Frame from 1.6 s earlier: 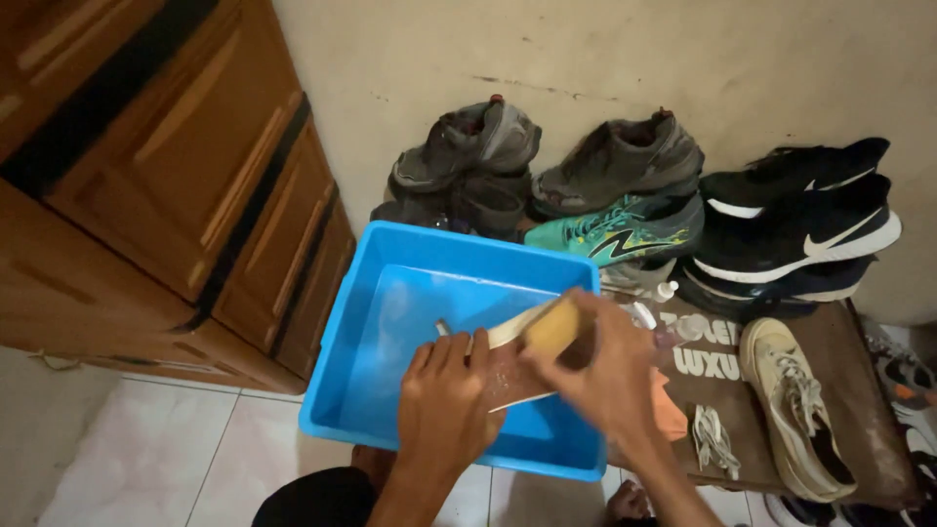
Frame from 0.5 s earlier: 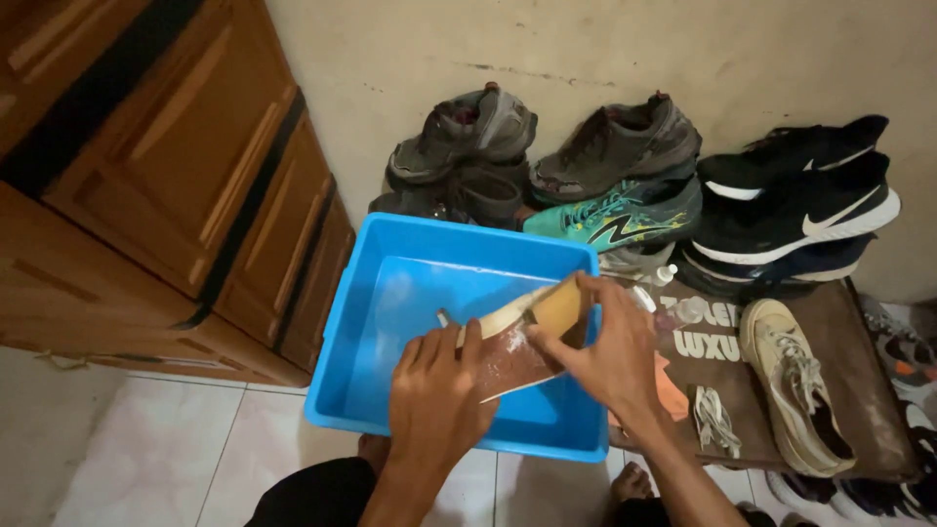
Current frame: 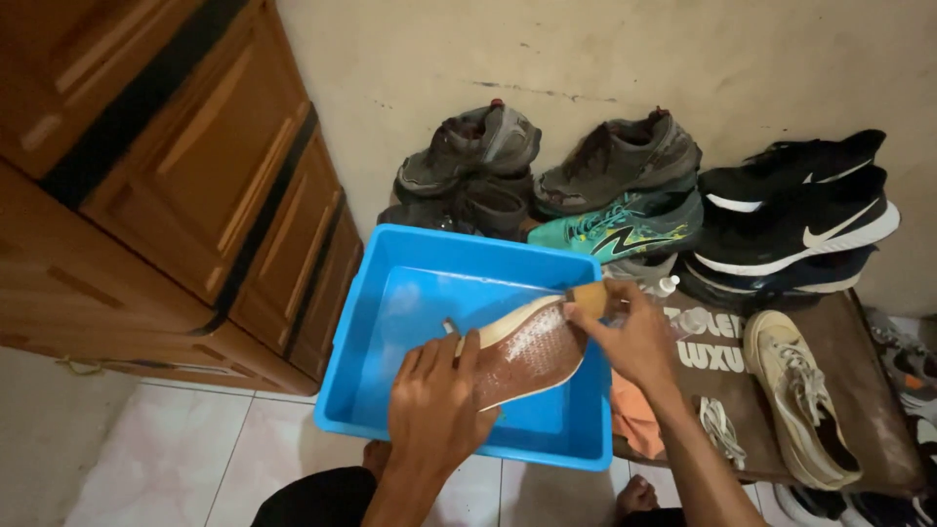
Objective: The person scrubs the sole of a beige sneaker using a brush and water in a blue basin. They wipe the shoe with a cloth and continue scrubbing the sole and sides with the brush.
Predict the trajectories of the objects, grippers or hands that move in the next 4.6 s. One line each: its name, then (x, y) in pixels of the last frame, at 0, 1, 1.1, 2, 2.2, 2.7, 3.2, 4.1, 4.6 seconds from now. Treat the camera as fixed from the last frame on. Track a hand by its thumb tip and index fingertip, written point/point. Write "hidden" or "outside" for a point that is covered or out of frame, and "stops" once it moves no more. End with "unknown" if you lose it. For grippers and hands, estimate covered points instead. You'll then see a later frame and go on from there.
beige sneaker with brown sole: (498, 366) (496, 342) (491, 339) (489, 334) (495, 334) (490, 344) (490, 356) (500, 374) (484, 372)
wooden scrub brush: (589, 300) (592, 307) (567, 334) (573, 320) (604, 308) (566, 318) (533, 356) (563, 313) (508, 349)
left hand: (490, 402)/(477, 333) (477, 387)/(460, 322) (488, 390)/(453, 321) (467, 373)/(450, 322) (470, 382)/(448, 322) (469, 389)/(457, 329) (473, 399)/(464, 335) (474, 404)/(477, 343) (483, 376)/(469, 340)
right hand: (568, 308)/(602, 288) (572, 325)/(611, 282) (550, 362)/(581, 302) (552, 337)/(596, 293) (587, 324)/(619, 285) (542, 338)/(588, 289) (514, 385)/(543, 319) (541, 348)/(577, 273) (495, 381)/(514, 300)

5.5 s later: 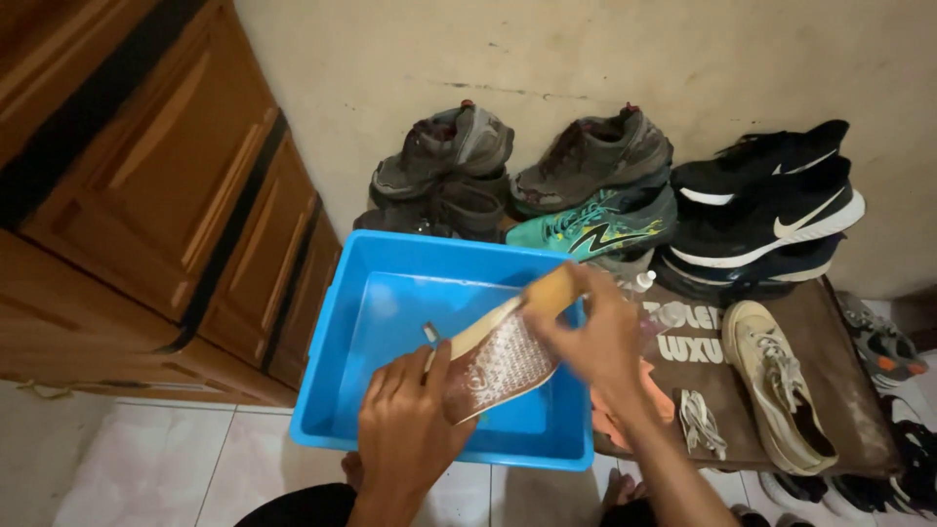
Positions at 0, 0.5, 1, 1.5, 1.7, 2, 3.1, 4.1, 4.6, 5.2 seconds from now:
beige sneaker with brown sole: (477, 373) (482, 358) (466, 347) (468, 346) (462, 348) (463, 351) (459, 370) (454, 344) (459, 339) (457, 354)
wooden scrub brush: (550, 294) (574, 277) (531, 344) (560, 314) (515, 356) (495, 380) (499, 328) (510, 357) (545, 317) (508, 331)
left hand: (463, 402)/(447, 342) (467, 396)/(442, 336) (449, 387)/(421, 335) (452, 395)/(422, 331) (445, 391)/(421, 332) (454, 387)/(422, 335) (448, 397)/(437, 343) (442, 382)/(406, 333) (433, 386)/(414, 331) (447, 390)/(423, 334)
right hand: (529, 313)/(567, 263) (555, 289)/(587, 255) (514, 377)/(539, 305) (538, 339)/(580, 281) (502, 385)/(539, 305) (475, 424)/(506, 335) (479, 358)/(516, 288) (489, 398)/(522, 315) (519, 341)/(570, 287) (487, 374)/(530, 284)

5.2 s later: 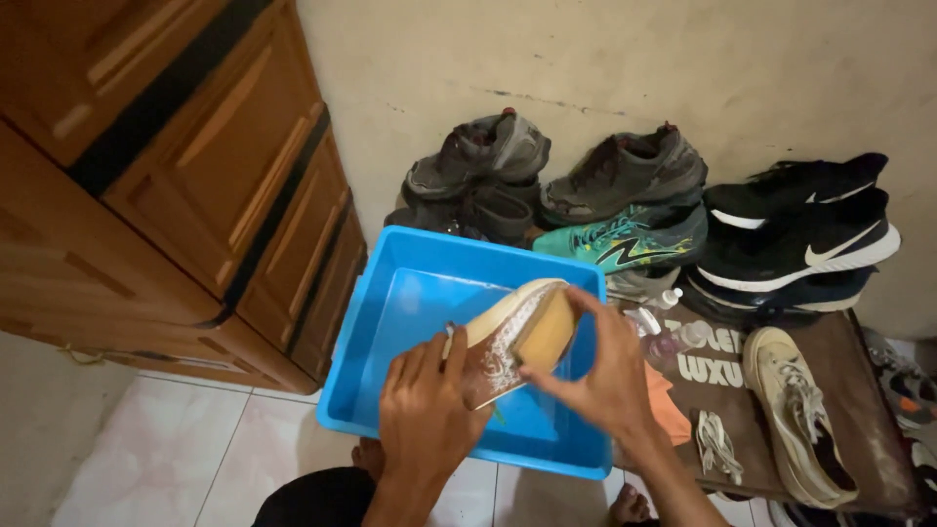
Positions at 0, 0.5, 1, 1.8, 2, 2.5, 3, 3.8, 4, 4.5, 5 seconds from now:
beige sneaker with brown sole: (493, 351) (495, 362) (493, 368) (493, 343) (495, 336) (495, 331) (498, 339) (501, 349) (504, 356) (501, 366) (498, 370)
wooden scrub brush: (546, 332) (550, 304) (532, 326) (551, 337) (566, 334) (557, 349) (594, 307) (574, 332) (606, 303) (572, 320) (565, 310)
left hand: (480, 386)/(463, 329) (481, 398)/(470, 335) (471, 400)/(470, 334) (473, 385)/(457, 326) (464, 378)/(453, 326) (478, 375)/(449, 322) (474, 383)/(456, 328) (480, 383)/(462, 326) (480, 396)/(468, 334) (481, 401)/(473, 343) (472, 411)/(474, 340)
right hand: (523, 373)/(571, 288) (523, 336)/(573, 269) (513, 356)/(549, 291) (520, 363)/(573, 302) (535, 355)/(596, 301) (523, 365)/(593, 308) (570, 316)/(627, 282) (550, 356)/(606, 291) (585, 318)/(635, 279) (548, 352)/(604, 276) (539, 336)/(592, 276)

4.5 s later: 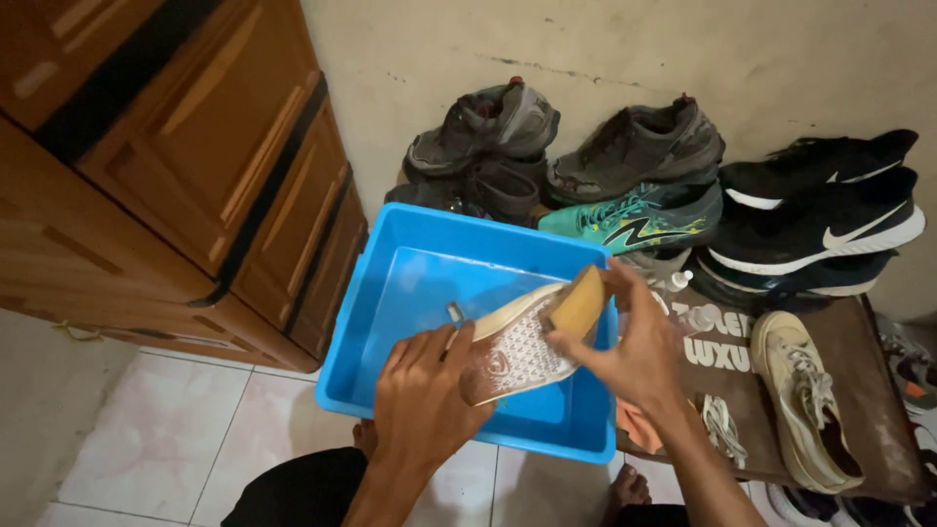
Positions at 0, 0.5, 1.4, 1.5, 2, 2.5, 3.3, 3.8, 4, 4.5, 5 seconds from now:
beige sneaker with brown sole: (502, 351) (499, 355) (505, 354) (509, 352) (509, 342) (507, 322) (493, 350) (498, 353) (498, 354) (505, 345) (493, 327)
wooden scrub brush: (577, 306) (570, 296) (580, 291) (595, 289) (605, 292) (579, 322) (546, 325) (569, 294) (565, 293) (605, 286) (566, 310)
left hand: (482, 385)/(474, 327) (472, 395)/(476, 324) (487, 390)/(478, 324) (483, 388)/(478, 325) (482, 386)/(473, 316) (491, 383)/(459, 306) (474, 383)/(472, 320) (481, 388)/(478, 324) (480, 390)/(478, 324) (483, 389)/(471, 320) (476, 385)/(447, 309)
right hand: (552, 338)/(612, 261) (543, 321)/(599, 261) (552, 319)/(607, 256) (572, 305)/(632, 258) (584, 315)/(635, 258) (554, 358)/(606, 282) (520, 360)/(574, 276) (542, 317)/(596, 258) (537, 319)/(591, 258) (587, 297)/(630, 263) (538, 340)/(590, 278)

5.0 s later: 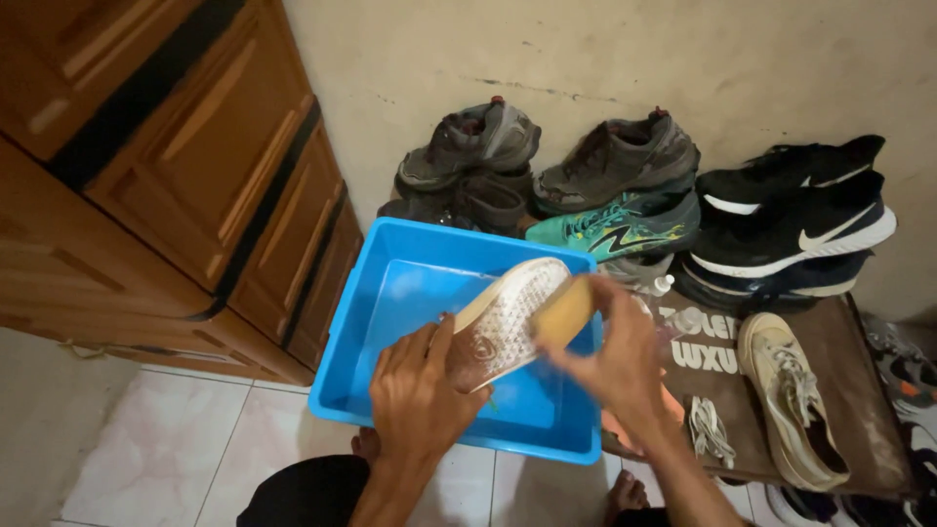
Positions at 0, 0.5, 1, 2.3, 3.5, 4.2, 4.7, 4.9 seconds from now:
beige sneaker with brown sole: (493, 332) (501, 348) (496, 360) (495, 358) (490, 347) (492, 356) stops
wooden scrub brush: (564, 313) (577, 297) (528, 356) (524, 380) (591, 307) (558, 295) (526, 330) (536, 334)
left hand: (479, 390)/(448, 315) (478, 388)/(468, 324) (475, 385)/(473, 330) (473, 389)/(471, 329) (469, 386)/(456, 321) (472, 383)/(463, 330) stops
right hand: (538, 343)/(586, 282) (554, 329)/(607, 259) (524, 406)/(520, 306) (528, 426)/(510, 332) (577, 351)/(613, 259) (532, 321)/(586, 261) (512, 373)/(542, 284) (524, 385)/(549, 284)

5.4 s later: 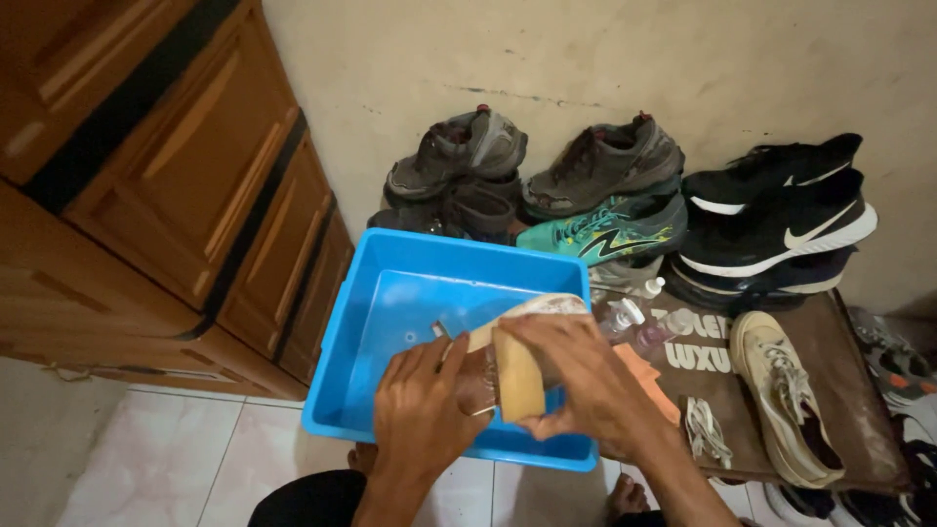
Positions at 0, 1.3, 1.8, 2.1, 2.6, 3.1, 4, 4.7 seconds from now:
beige sneaker with brown sole: (493, 363) (476, 336) (492, 363) (498, 344) (496, 334) (493, 316) (541, 331) (507, 308)
wooden scrub brush: (518, 375) (529, 351) (550, 321) (594, 293) (593, 286) (598, 287) (653, 328) (594, 321)
left hand: (480, 398)/(468, 338) (469, 380)/(436, 325) (475, 391)/(469, 335) (478, 380)/(459, 325) (486, 386)/(453, 318) (490, 386)/(440, 316) (559, 391)/(526, 332) (504, 369)/(465, 303)
right hand: (519, 425)/(503, 327) (510, 390)/(549, 306) (526, 360)/(573, 278) (572, 315)/(618, 268) (570, 306)/(621, 257) (567, 310)/(628, 257) (720, 344)/(641, 288) (574, 353)/(642, 288)

